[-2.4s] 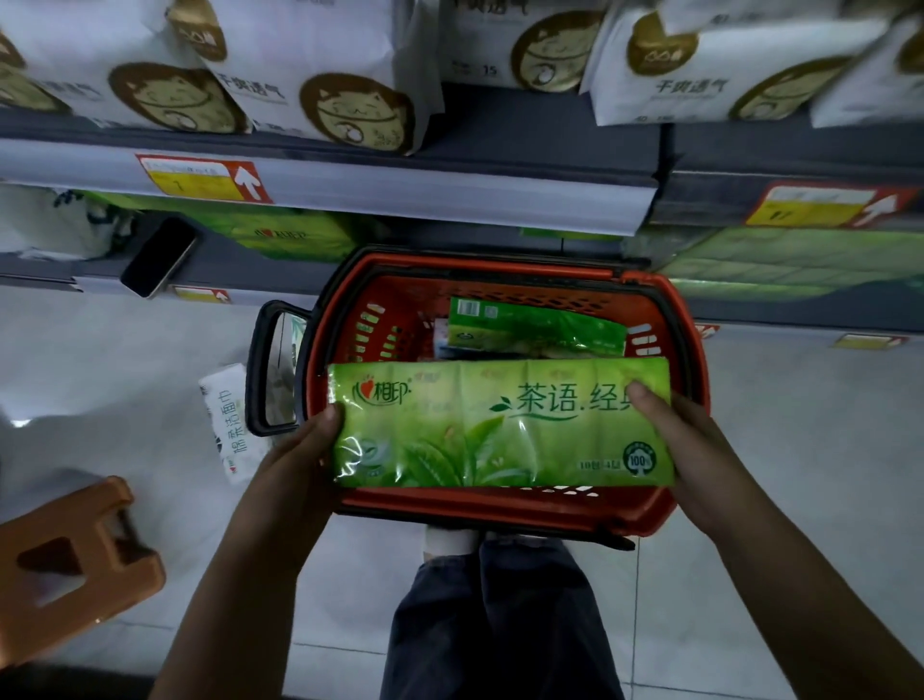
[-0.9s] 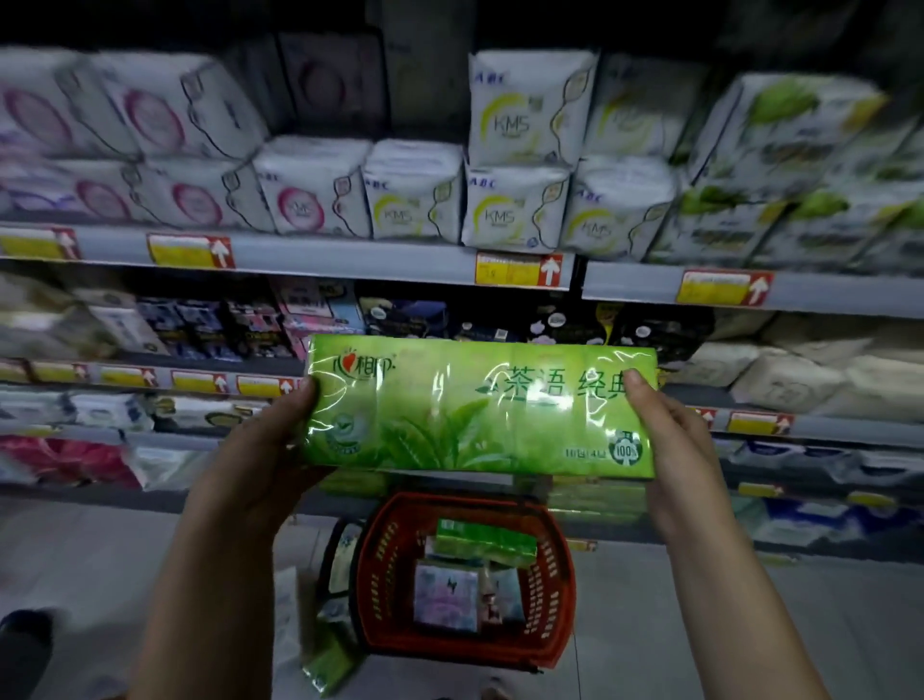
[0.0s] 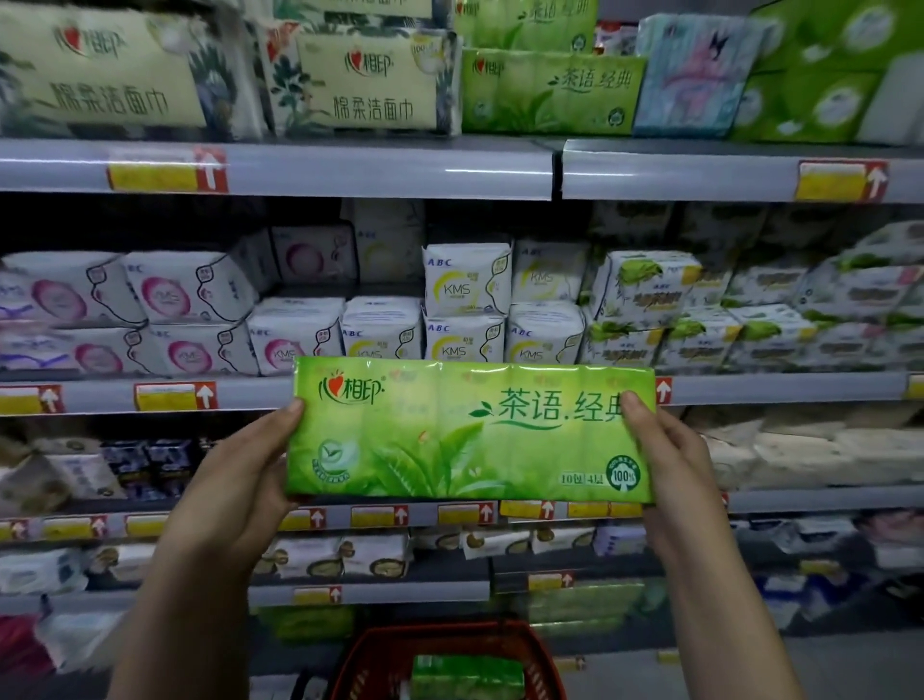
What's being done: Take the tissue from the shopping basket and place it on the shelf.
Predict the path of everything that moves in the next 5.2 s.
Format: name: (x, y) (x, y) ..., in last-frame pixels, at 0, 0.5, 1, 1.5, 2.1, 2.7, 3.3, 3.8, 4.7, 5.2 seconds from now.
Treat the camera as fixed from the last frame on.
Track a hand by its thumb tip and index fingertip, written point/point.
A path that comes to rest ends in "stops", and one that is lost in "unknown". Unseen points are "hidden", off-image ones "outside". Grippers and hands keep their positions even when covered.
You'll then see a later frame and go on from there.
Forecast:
long green tissue pack: (471, 429) (429, 438) (507, 419) (646, 333) (696, 244) (710, 101) outside outside (580, 43) (572, 61)
left hand: (313, 421)/(346, 407) (284, 433)/(315, 429) (364, 411)/(385, 403) (551, 330)/(520, 329) (581, 232)/(519, 237) (524, 52)/(504, 67) outside outside (498, 22)/(476, 24) (478, 35)/outside
right hand: (622, 398)/(600, 396) (587, 410)/(579, 402) (667, 388)/(636, 388) (787, 292)/(750, 303) (886, 218)/(825, 225) outside/(845, 80) outside outside (673, 21)/(667, 14) (655, 45)/(664, 24)

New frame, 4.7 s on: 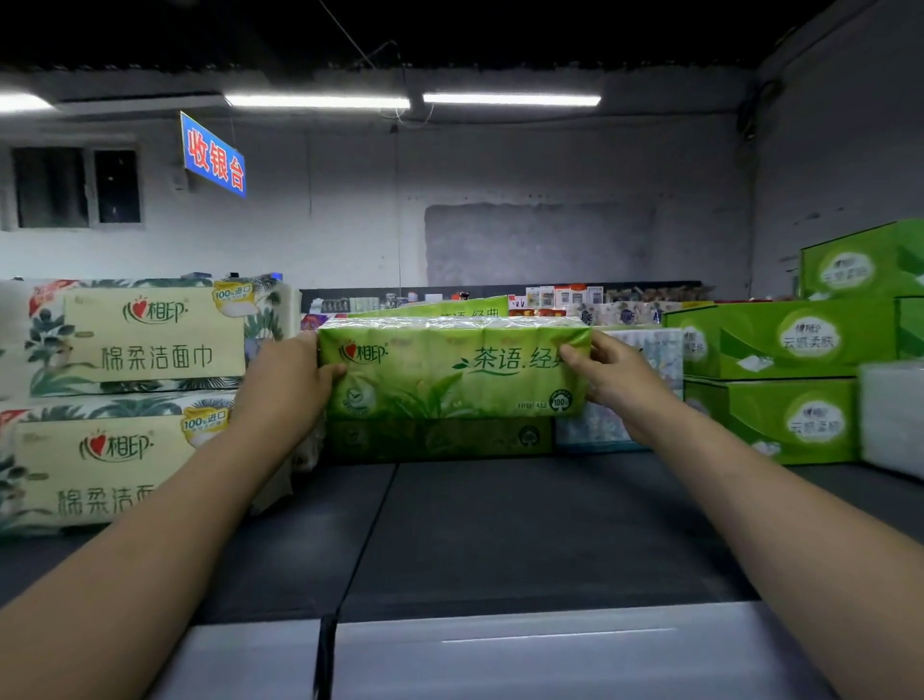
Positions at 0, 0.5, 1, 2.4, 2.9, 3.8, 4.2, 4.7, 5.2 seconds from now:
long green tissue pack: (453, 371) (450, 387) (437, 426) (439, 424) (439, 425) (429, 427) stops
left hand: (342, 362)/(318, 364) (324, 373)/(325, 321) (335, 387)/(328, 376) (339, 381)/(340, 378) (336, 384)/(333, 382) (306, 462)/(275, 401) (198, 572)/(214, 489) outside unknown
right hand: (560, 345)/(557, 333) (547, 367)/(558, 340) (530, 400)/(543, 379) (532, 382)/(529, 364) (543, 396)/(528, 379) (578, 494)/(574, 406) (689, 593)/(692, 474) outside/(785, 611) outside

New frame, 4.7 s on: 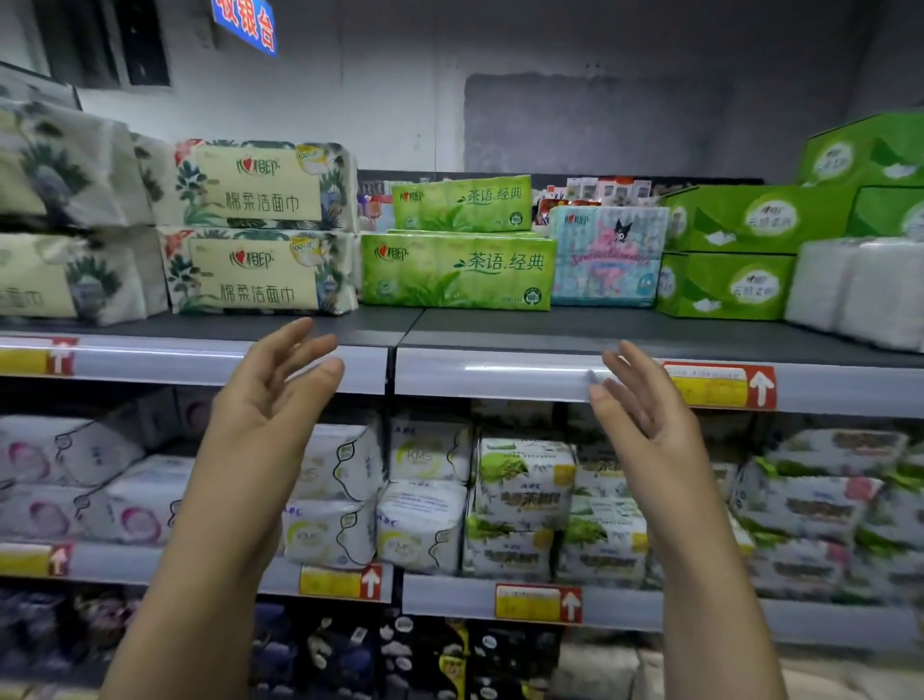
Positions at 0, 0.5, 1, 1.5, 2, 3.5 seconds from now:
left hand: (336, 355)/(319, 311) (329, 421)/(327, 373) (42, 500)/(76, 432) outside outside outside
right hand: (600, 383)/(622, 330) (619, 422)/(628, 363) (466, 481)/(495, 432) (324, 562)/(367, 508) (352, 580)/(395, 528) outside

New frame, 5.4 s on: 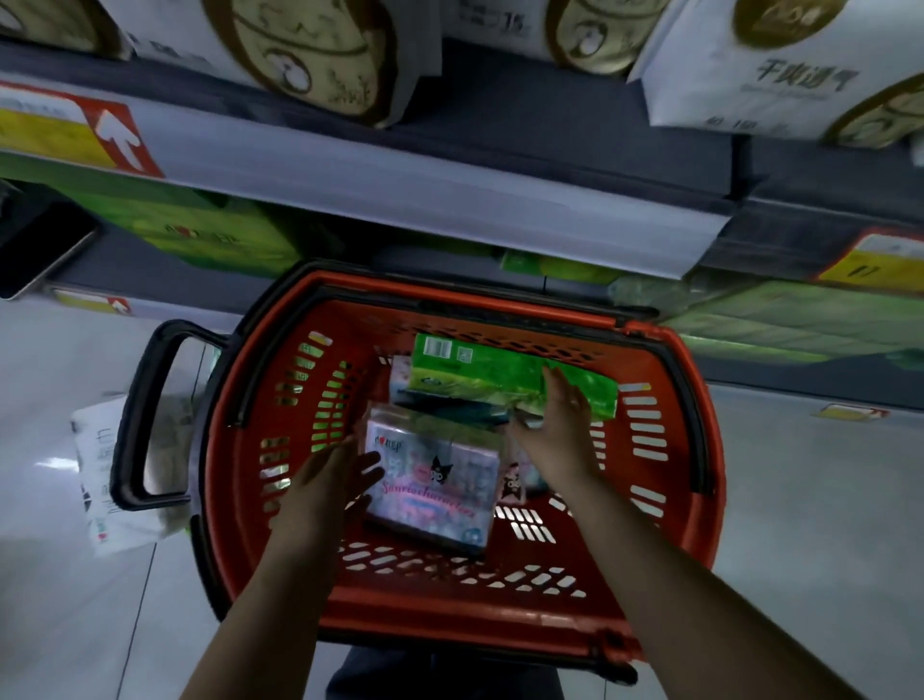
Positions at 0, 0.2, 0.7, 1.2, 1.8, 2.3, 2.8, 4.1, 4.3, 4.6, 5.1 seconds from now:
long green tissue pack: (513, 375) (511, 377) (514, 404) (510, 381) (548, 503) (514, 580) hidden hidden hidden hidden hidden
left hand: (351, 440)/(371, 435) (347, 434)/(365, 429) (348, 449)/(363, 447) (322, 448)/(334, 436) (409, 439)/(395, 410) (381, 595)/(369, 462) unknown
right hand: (512, 416)/(547, 357) (511, 414)/(532, 347) (527, 425)/(529, 370) (566, 436)/(583, 377) (612, 498)/(594, 435) (777, 528)/(706, 390) unknown

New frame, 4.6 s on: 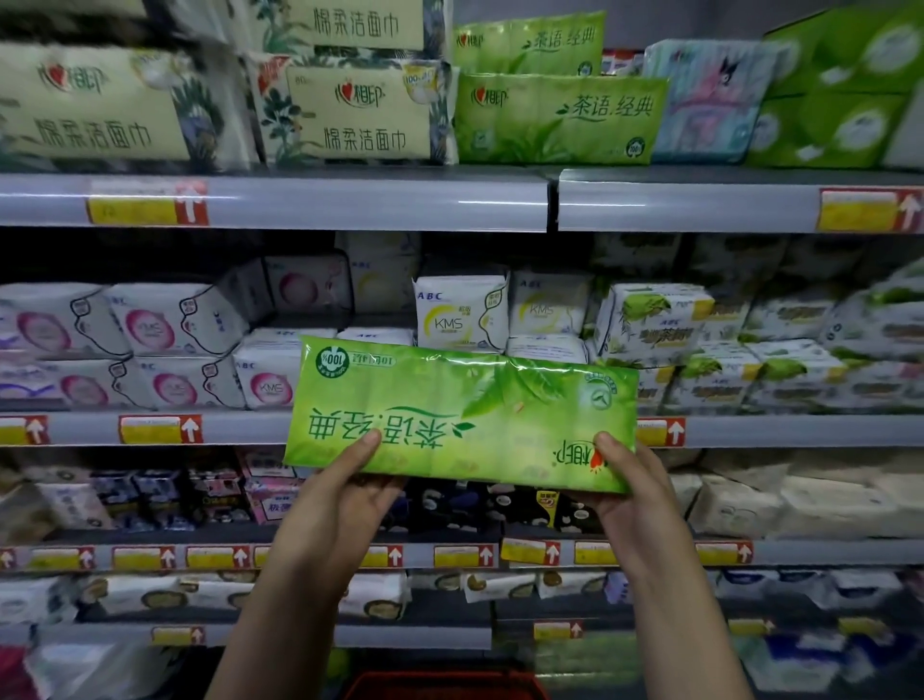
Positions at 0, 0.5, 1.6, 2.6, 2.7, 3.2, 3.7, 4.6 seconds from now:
long green tissue pack: (462, 413) (528, 415) (463, 417) (483, 439) (487, 439) (409, 454) (437, 454) (713, 364)
left hand: (381, 440)/(378, 417) (406, 459)/(352, 414) (437, 432)/(416, 372) (322, 470)/(340, 415) (322, 472)/(336, 413) (251, 473)/(267, 432) (278, 478)/(308, 427) (613, 400)/(545, 349)
right hand: (595, 444)/(584, 420) (640, 430)/(646, 382) (587, 417)/(607, 323) (645, 473)/(632, 430) (652, 468)/(640, 425) (561, 485)/(565, 438) (586, 498)/(588, 452) (893, 370)/(813, 334)

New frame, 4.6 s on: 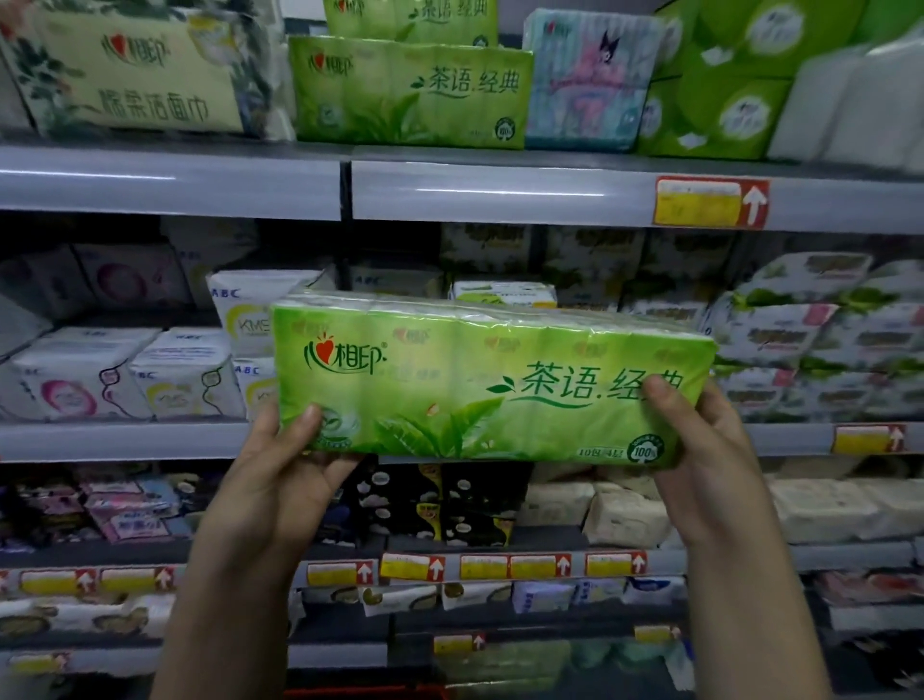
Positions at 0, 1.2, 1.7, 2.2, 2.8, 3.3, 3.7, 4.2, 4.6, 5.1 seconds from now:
long green tissue pack: (491, 381) (495, 85) outside outside outside outside (433, 28) (418, 65) (414, 93) (413, 97)
left hand: (318, 432)/(328, 358) (238, 111)/(256, 89) outside outside outside outside (334, 37)/(317, 48) (320, 86)/(279, 7) (327, 104)/(288, 11) (331, 106)/(300, 15)
right hand: (662, 394)/(636, 343) (730, 90)/(699, 62) outside outside outside outside outside (508, 46)/(517, 34) (489, 80)/(520, 36) (484, 91)/(507, 45)

